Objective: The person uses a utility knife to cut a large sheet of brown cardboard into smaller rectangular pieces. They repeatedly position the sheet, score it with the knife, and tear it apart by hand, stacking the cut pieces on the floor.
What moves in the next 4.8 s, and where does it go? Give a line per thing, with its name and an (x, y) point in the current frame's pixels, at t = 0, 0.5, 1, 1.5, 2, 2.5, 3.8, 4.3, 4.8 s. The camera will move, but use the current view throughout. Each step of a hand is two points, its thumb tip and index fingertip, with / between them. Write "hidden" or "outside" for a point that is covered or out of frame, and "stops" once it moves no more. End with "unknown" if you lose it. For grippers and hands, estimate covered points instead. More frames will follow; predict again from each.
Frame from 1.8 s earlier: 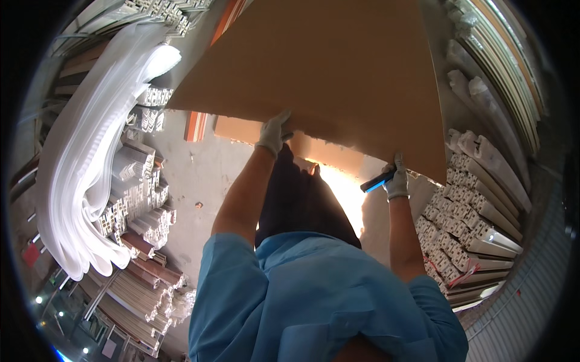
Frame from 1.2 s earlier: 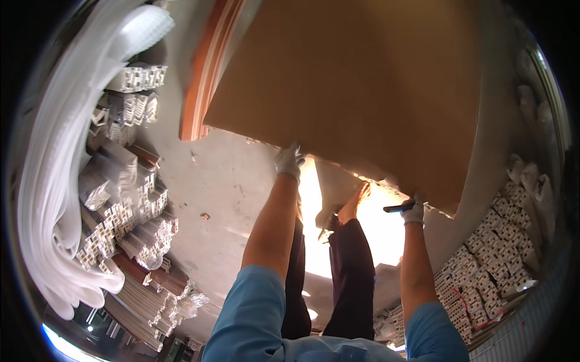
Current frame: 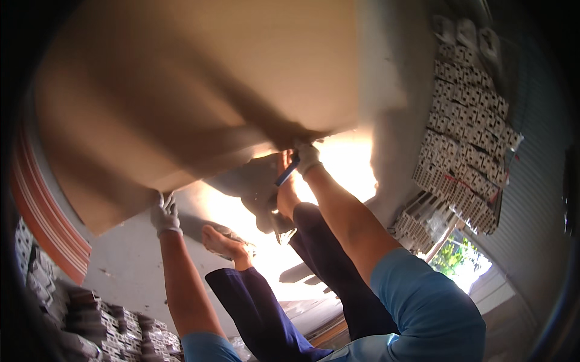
long brown cardboard sheet: (199, 91) (205, 85) outside outside outside outside outside hidden hidden
blue utility knife: (288, 170) (279, 177) (267, 184) (259, 189) (292, 187) hidden (340, 125) (365, 162) (451, 243)
left hand: (156, 193)/(161, 193) (151, 203)/(158, 203) (177, 305)/(176, 302) (166, 361)/(162, 349) (127, 361)/(125, 351) (82, 314)/(88, 311) outside outside unknown
right hand: (296, 137)/(296, 141) (290, 140)/(288, 144) (276, 150)/(277, 147) (267, 159)/(267, 154) (292, 161)/(292, 165) (365, 117)/(361, 120) (339, 124)/(341, 125) (359, 161)/(359, 166) (450, 218)/(444, 228)

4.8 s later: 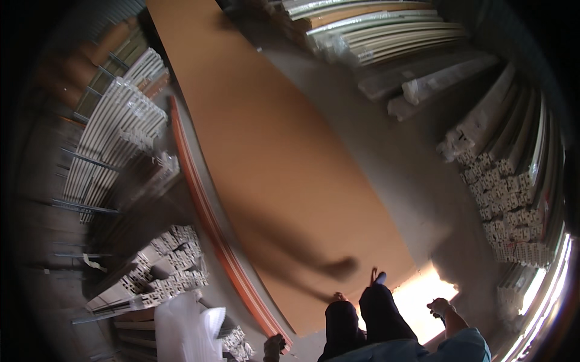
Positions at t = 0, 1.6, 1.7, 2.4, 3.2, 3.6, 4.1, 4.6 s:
long brown cardboard sheet: (272, 163) (272, 163) (272, 163) (272, 163) (236, 80) (239, 78) (241, 77) (234, 84)
blue utility knife: (436, 313) (294, 30) (288, 28) (284, 35) (262, 53) (262, 51) (264, 50) (269, 49)
left hand: (279, 334)/(281, 336) (239, 67)/(240, 70) (238, 63)/(240, 66) (241, 65)/(240, 68) (258, 79)/(248, 75) (259, 79)/(250, 76) (258, 79)/(251, 76) (245, 75)/(245, 77)
right hand: (429, 304)/(431, 308) (290, 35)/(294, 37) (283, 31)/(288, 33) (279, 35)/(285, 39) (252, 52)/(255, 53) (252, 50)/(255, 51) (254, 49)/(256, 50) (260, 50)/(264, 50)

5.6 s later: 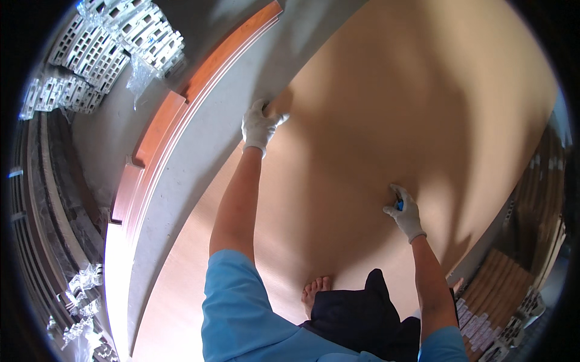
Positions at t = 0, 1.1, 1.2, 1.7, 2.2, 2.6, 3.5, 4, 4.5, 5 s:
long brown cardboard sheet: (362, 163) (379, 167) (368, 162) (351, 168) stops
blue utility knife: (400, 203) (364, 148) (415, 170) (452, 277) (448, 273) (466, 276) (307, 111) (309, 111) (308, 112) (281, 101)
long metal straightedge bar: hidden hidden hidden hidden hidden hidden (273, 95) (288, 90) (275, 96) (271, 97)
left hand: (287, 115)/(269, 102) (261, 112)/(252, 102) (256, 109)/(246, 100) (240, 93)/(233, 79) (237, 89)/(228, 76) (259, 107)/(244, 90) (275, 112)/(257, 101) (272, 85)/(276, 88) (272, 99)/(266, 88) (271, 99)/(266, 88)
right hand: (388, 210)/(394, 187) (361, 155)/(365, 150) (413, 173)/(415, 171) (456, 264)/(451, 270) (450, 262)/(446, 269) (472, 253)/(472, 254) (295, 117)/(300, 110) (296, 121)/(303, 109) (295, 111)/(303, 109) (280, 99)/(287, 95)

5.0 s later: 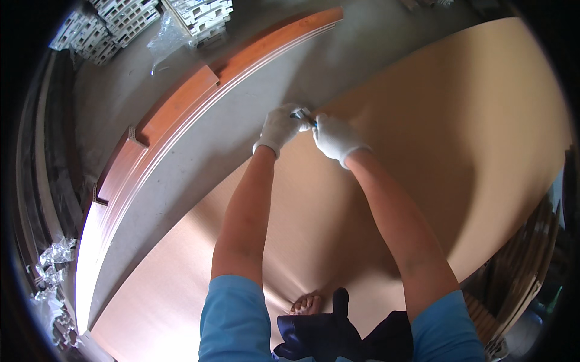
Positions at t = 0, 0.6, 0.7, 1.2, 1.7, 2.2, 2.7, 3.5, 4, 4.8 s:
long brown cardboard sheet: (344, 190) (344, 190) (344, 190) (363, 211) (367, 209) (381, 199) (391, 181) (409, 187) (440, 151) (507, 192)
blue utility knife: (316, 129) (382, 220) (390, 240) (387, 243) (415, 293) (423, 311) (432, 304) (460, 336) (445, 337) hidden
long metal straightedge bar: (299, 115) (291, 112) (292, 112) hidden hidden hidden hidden hidden (429, 265) hidden
left hand: (307, 125)/(303, 110) (293, 116)/(292, 106) (294, 115)/(293, 105) (387, 215)/(393, 199) (378, 210)/(388, 194) (380, 210)/(390, 194) (375, 211)/(388, 195) (426, 234)/(427, 237) (480, 224)/(479, 209) unknown
right hand: (317, 128)/(323, 124) (381, 223)/(386, 220) (390, 243)/(394, 240) (390, 255)/(390, 249) (416, 296)/(415, 288) (424, 312)/(424, 307) (438, 292)/(434, 297) (475, 316)/(470, 322) (462, 326)/(457, 326) unknown

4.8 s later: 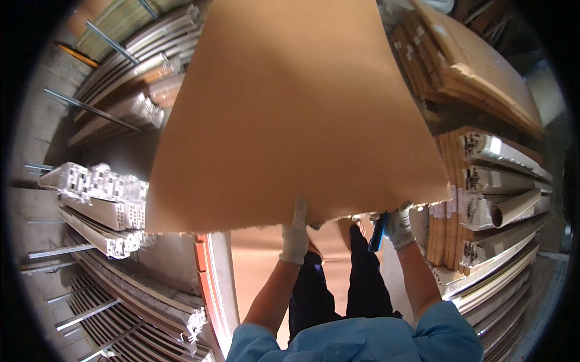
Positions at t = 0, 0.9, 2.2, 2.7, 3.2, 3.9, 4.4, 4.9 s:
long brown cardboard sheet: (295, 122) outside outside outside outside outside outside outside
blue utility knife: (379, 231) outside outside outside outside outside outside outside
left hand: (301, 202)/(305, 198) outside outside outside outside outside outside outside
right hand: (404, 198)/(383, 200) outside outside outside outside outside outside outside

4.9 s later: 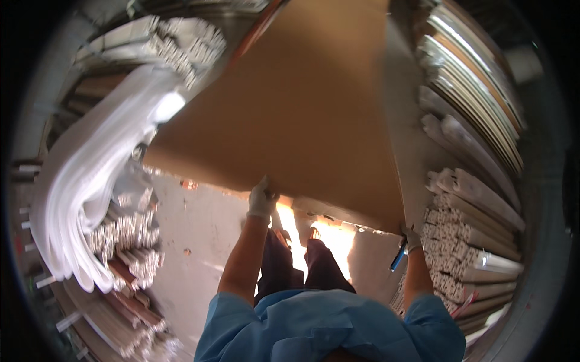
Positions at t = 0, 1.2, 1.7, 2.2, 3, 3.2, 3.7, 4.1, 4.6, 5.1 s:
long brown cardboard sheet: (299, 113) (281, 185) (295, 185) (294, 187) (306, 132) (310, 131) (301, 138) (293, 151) (288, 155) (301, 143)
blue utility knife: (399, 255) (342, 248) (341, 245) (344, 246) (339, 250) (340, 246) hidden hidden hidden hidden
left hand: (267, 175)/(271, 173) (258, 207)/(256, 207) (253, 207)/(253, 208) (255, 210)/(255, 211) (254, 209)/(253, 209) (257, 206)/(255, 207) (260, 203)/(260, 204) (260, 193)/(247, 188) (238, 197)/(236, 199) (234, 194)/(232, 197)
right hand: (403, 223)/(404, 228) (342, 229)/(343, 231) (340, 227)/(341, 230) (341, 227)/(342, 232) (336, 234)/(339, 235) (338, 230)/(340, 231) (341, 230)/(343, 232) (346, 231)/(349, 232) (346, 230)/(348, 231) (338, 230)/(341, 232)

